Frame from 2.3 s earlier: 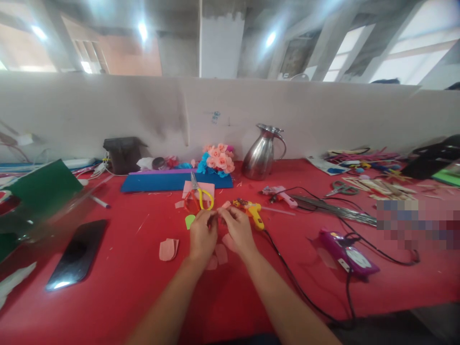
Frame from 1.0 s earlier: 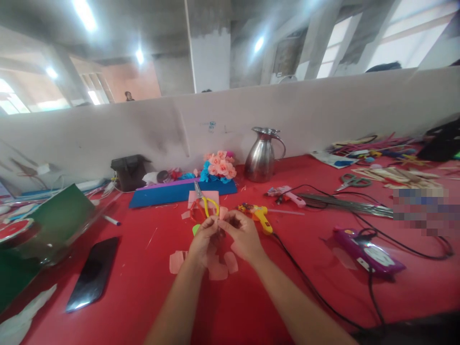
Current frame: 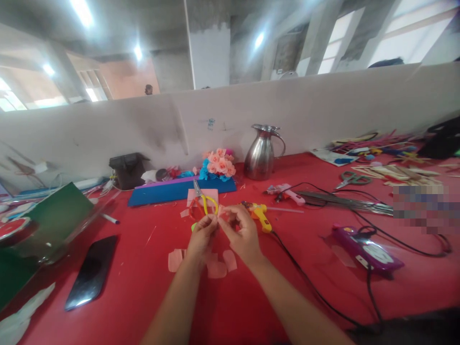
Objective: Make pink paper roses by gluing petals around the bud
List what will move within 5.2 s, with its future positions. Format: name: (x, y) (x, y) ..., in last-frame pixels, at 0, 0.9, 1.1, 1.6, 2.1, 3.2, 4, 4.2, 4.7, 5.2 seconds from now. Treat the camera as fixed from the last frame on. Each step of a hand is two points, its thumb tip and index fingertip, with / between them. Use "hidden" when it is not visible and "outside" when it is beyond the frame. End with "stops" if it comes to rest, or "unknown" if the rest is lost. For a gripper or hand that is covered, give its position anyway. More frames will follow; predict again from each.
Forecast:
pink paper rose bud on a stick: (221, 212) (222, 212) (219, 212) (216, 213) (214, 216) (212, 220) stops
left hand: (220, 219)/(217, 220) (220, 220)/(218, 221) (219, 219)/(216, 220) (210, 214)/(211, 214) (210, 217)/(213, 218) (208, 217)/(212, 219) (206, 215)/(209, 220) stops
right hand: (222, 219)/(224, 211) (227, 216)/(227, 217) (226, 216)/(225, 218) (219, 219)/(218, 218) (218, 221)/(215, 221) (215, 223)/(212, 223) (214, 225)/(211, 227) (213, 225)/(209, 227) (214, 225)/(212, 229) (214, 225)/(213, 228)

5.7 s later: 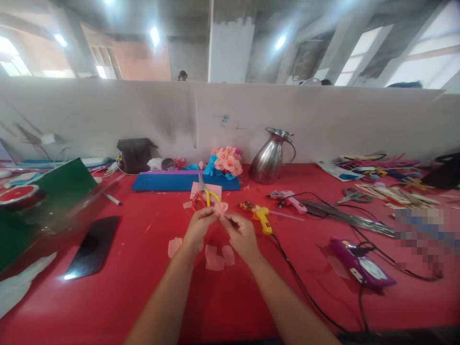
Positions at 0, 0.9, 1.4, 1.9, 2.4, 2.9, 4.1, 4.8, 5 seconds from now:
pink paper rose bud on a stick: (221, 209) (226, 210) (226, 211) (225, 210) (224, 209) (224, 209) (226, 209) (216, 203) (214, 203)
left hand: (220, 213)/(220, 217) (224, 213)/(224, 218) (223, 214)/(224, 219) (222, 213)/(224, 215) (220, 211)/(222, 212) (221, 212)/(222, 213) (222, 213)/(222, 217) (214, 208)/(212, 213) (215, 209)/(212, 213)
right hand: (221, 218)/(218, 221) (232, 211)/(232, 213) (231, 212)/(230, 217) (228, 212)/(228, 219) (228, 213)/(229, 220) (227, 213)/(229, 221) (237, 209)/(236, 215) (221, 230)/(217, 230) (218, 239)/(214, 239)

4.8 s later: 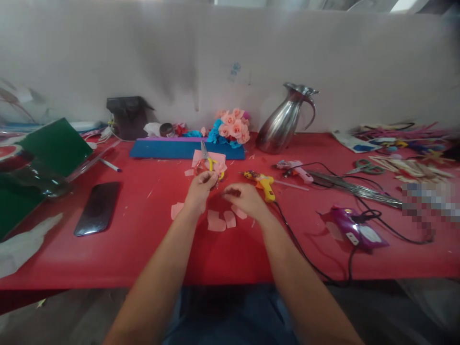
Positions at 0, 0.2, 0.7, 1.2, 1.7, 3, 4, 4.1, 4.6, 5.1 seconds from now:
pink paper rose bud on a stick: (221, 170) (220, 169) (222, 168) (223, 168) (221, 168) (215, 174) (213, 178) (211, 175) stops
pink paper petal: (213, 215) (213, 215) (213, 215) (213, 215) (214, 212) (223, 188) (216, 197) stops
yellow hot glue gun: (265, 184) (265, 184) (265, 184) (265, 184) (265, 184) (265, 184) (263, 176) (261, 174) (246, 180) (244, 185)
left hand: (220, 174)/(217, 180) (220, 175)/(217, 180) (221, 173)/(220, 179) (222, 172)/(221, 178) (222, 174)/(217, 178) (227, 183)/(224, 183) (215, 196)/(212, 191) (217, 196)/(210, 190) (213, 195)/(209, 190) (217, 194)/(209, 192)
right hand: (226, 197)/(221, 197) (221, 205)/(218, 205) (226, 206)/(218, 206) (218, 209)/(214, 207) (216, 211)/(212, 211) (228, 188)/(227, 189) (256, 185)/(257, 182) (253, 185)/(254, 180) (244, 186)/(243, 189) (241, 191)/(241, 194)

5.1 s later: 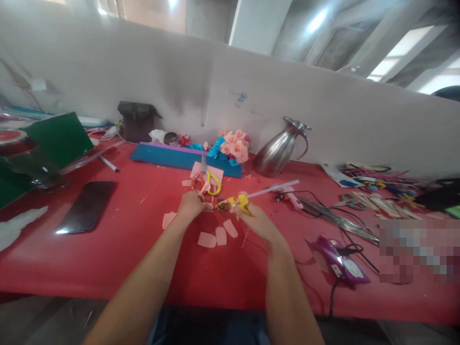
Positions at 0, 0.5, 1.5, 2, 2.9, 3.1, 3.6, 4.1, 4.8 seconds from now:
pink paper rose bud on a stick: (206, 188) (206, 188) (206, 188) (199, 184) (213, 186) (213, 186) (222, 187) (227, 189) (227, 188)
pink paper petal: (208, 207) (208, 207) (208, 207) (216, 200) (227, 196) (228, 195) (240, 192) (243, 193) (236, 197)
yellow hot glue gun: (239, 202) (238, 202) (237, 200) (246, 201) (259, 199) stops
left hand: (211, 208)/(204, 204) (211, 208)/(204, 203) (212, 208)/(204, 203) (217, 200)/(211, 199) (229, 200)/(222, 200) (228, 199)/(221, 201) (223, 195)/(222, 199) (224, 196)/(222, 194) (226, 199)/(220, 197)
right hand: (235, 208)/(235, 211) (234, 207)/(235, 210) (233, 204)/(233, 205) (247, 201)/(250, 206) (230, 199)/(231, 200) (229, 199)/(230, 199) (241, 193)/(241, 195) (244, 194)/(243, 193) (238, 197)/(235, 195)

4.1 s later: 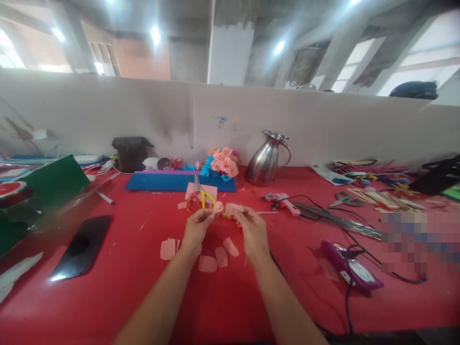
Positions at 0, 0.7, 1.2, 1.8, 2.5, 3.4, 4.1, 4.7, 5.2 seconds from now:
pink paper rose bud on a stick: (218, 207) (219, 206) (224, 211) (225, 214) (226, 215) (224, 211) (226, 208) stops
left hand: (216, 215)/(215, 213) (218, 217)/(214, 216) (220, 219)/(217, 219) (221, 221)/(217, 221) (222, 223)/(220, 222) (222, 220)/(220, 217) (222, 220)/(220, 217) (224, 220)/(225, 219) (220, 216)/(221, 216)
right hand: (235, 210)/(235, 209) (230, 213)/(227, 212) (228, 215)/(225, 215) (229, 217)/(226, 217) (229, 219)/(226, 218) (223, 219)/(223, 219) (223, 217)/(223, 216) stops

